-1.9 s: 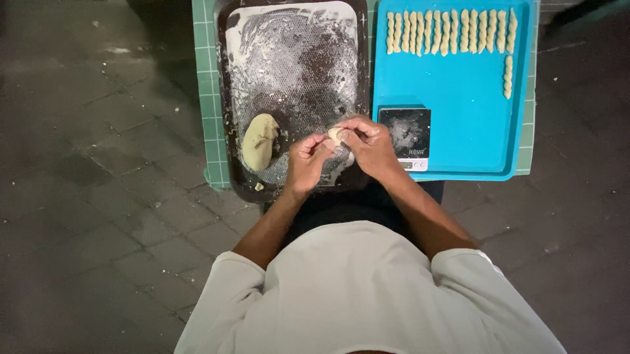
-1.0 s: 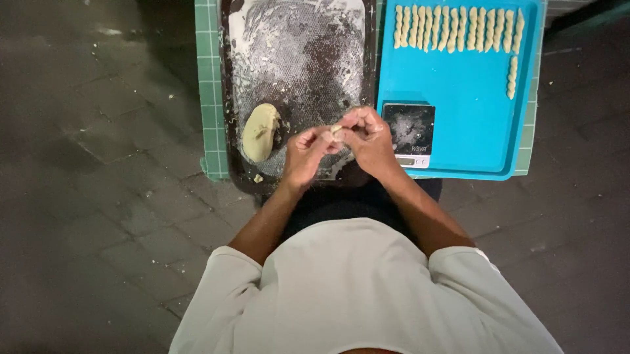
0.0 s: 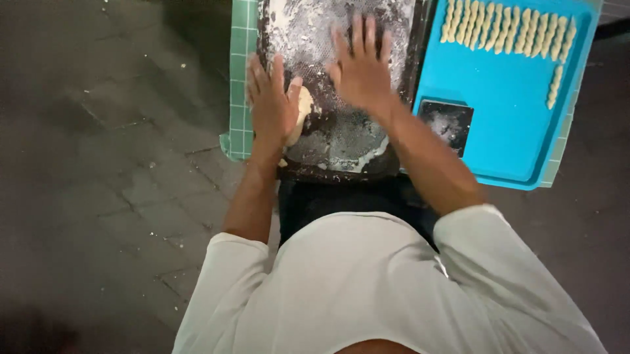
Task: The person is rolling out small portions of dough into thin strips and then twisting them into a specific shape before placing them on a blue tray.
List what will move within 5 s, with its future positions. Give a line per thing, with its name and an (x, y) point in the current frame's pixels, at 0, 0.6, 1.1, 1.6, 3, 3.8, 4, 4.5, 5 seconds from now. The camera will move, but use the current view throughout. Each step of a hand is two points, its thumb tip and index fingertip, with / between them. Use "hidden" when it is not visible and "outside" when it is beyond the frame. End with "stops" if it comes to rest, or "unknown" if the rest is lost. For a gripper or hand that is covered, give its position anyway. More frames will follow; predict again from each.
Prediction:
small dough piece: hidden hidden hidden hidden (353, 79) (351, 90) (353, 93) (353, 109) (352, 66)
left hand: (297, 81)/(275, 56) (269, 71)/(259, 54) (268, 78)/(256, 62) (266, 76)/(254, 60) stops
right hand: (324, 60)/(337, 24) (321, 82)/(328, 44) (317, 101)/(325, 71) (316, 111)/(319, 75) (324, 38)/outside (338, 53)/(361, 18) (338, 52)/(365, 15) (325, 120)/(345, 79) (327, 44)/(346, 5)

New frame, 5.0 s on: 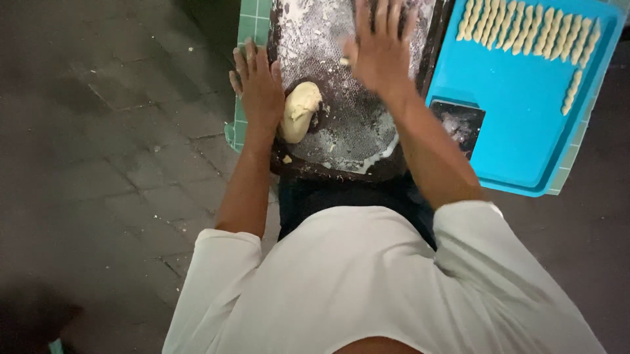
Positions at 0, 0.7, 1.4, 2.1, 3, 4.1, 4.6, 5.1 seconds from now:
small dough piece: (362, 63) (370, 69) (374, 87) (373, 84) (367, 81) (366, 88) (366, 82) (368, 81)
right hand: (338, 39)/outside (338, 92)/(370, 51) (344, 133)/(371, 91) (397, 90)/(398, 82) (332, 111)/(324, 106) (343, 119)/(371, 78) (328, 115)/(351, 72) (316, 113)/(340, 68)

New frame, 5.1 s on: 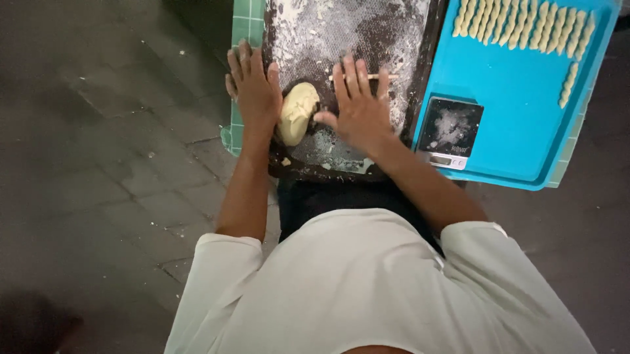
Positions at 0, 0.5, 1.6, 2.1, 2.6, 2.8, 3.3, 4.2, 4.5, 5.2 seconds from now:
right hand: (313, 112)/(336, 64) (340, 99)/(370, 54) (414, 82)/(407, 86) (310, 113)/(303, 102) (317, 117)/(311, 101) (339, 105)/(363, 69) (338, 109)/(368, 65) (311, 100)/(331, 54) (311, 104)/(329, 60) (335, 119)/(360, 75)

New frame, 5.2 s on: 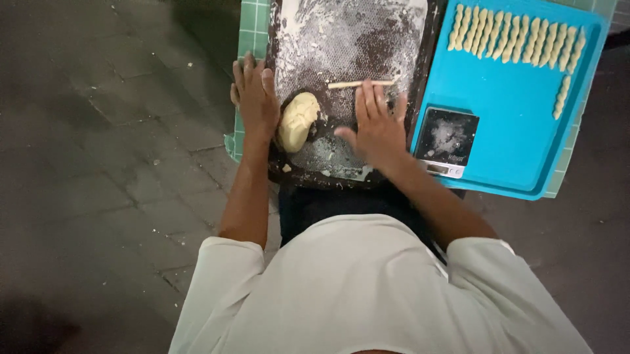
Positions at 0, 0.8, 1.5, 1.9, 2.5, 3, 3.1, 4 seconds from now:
small dough piece: (361, 84) (361, 74) (359, 89) (384, 88) (388, 94) (393, 95) (394, 96) (391, 109)
left hand: (268, 73)/(265, 58) (268, 72)/(265, 58) (263, 72)/(262, 57) (331, 91)/(340, 77) (375, 109)/(378, 99) (377, 108)/(376, 87) (377, 109)/(379, 94) (374, 110)/(374, 100)
right hand: (335, 128)/(359, 86) (330, 103)/(348, 64) (358, 90)/(356, 87) (395, 81)/(386, 73) (404, 88)/(394, 79) (412, 89)/(407, 79) (414, 88)/(408, 81) (422, 108)/(404, 101)

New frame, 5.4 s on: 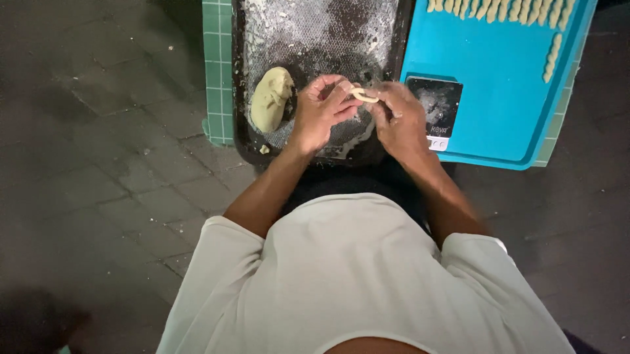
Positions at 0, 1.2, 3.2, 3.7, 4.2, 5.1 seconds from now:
small dough piece: (364, 94) (371, 92) (556, 48) (554, 50) (545, 51) (542, 50)
right hand: (365, 102)/(367, 90) (383, 99)/(384, 91) (551, 68)/(550, 69) (543, 73)/(550, 74) (565, 87)/(558, 77) (559, 110)/(552, 102)

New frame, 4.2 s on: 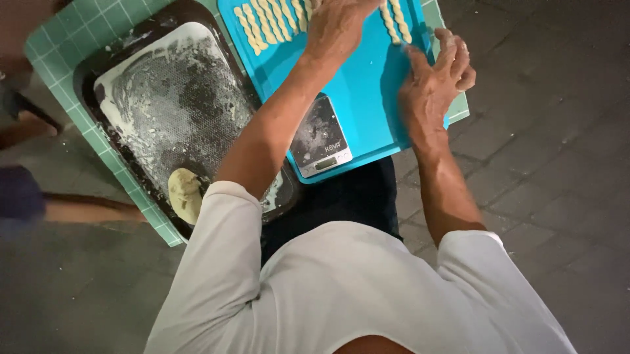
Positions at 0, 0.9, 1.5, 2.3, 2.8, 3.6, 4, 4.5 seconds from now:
small dough piece: hidden hidden hidden (186, 177) (199, 185) (233, 175) (208, 185) (213, 185)
left hand: (364, 4)/outside (214, 104)/(229, 83) (179, 185)/(155, 174) (191, 180)/(176, 170) (185, 183)/(173, 168) (237, 181)/(234, 172) (180, 227)/(181, 221) (215, 229)/(209, 237)
right hand: (418, 54)/(406, 48) (418, 84)/(409, 79) (267, 149)/(265, 155) (197, 183)/(191, 183) (200, 188)/(196, 185) (225, 183)/(230, 173) (211, 177)/(200, 176) (218, 186)/(206, 180)

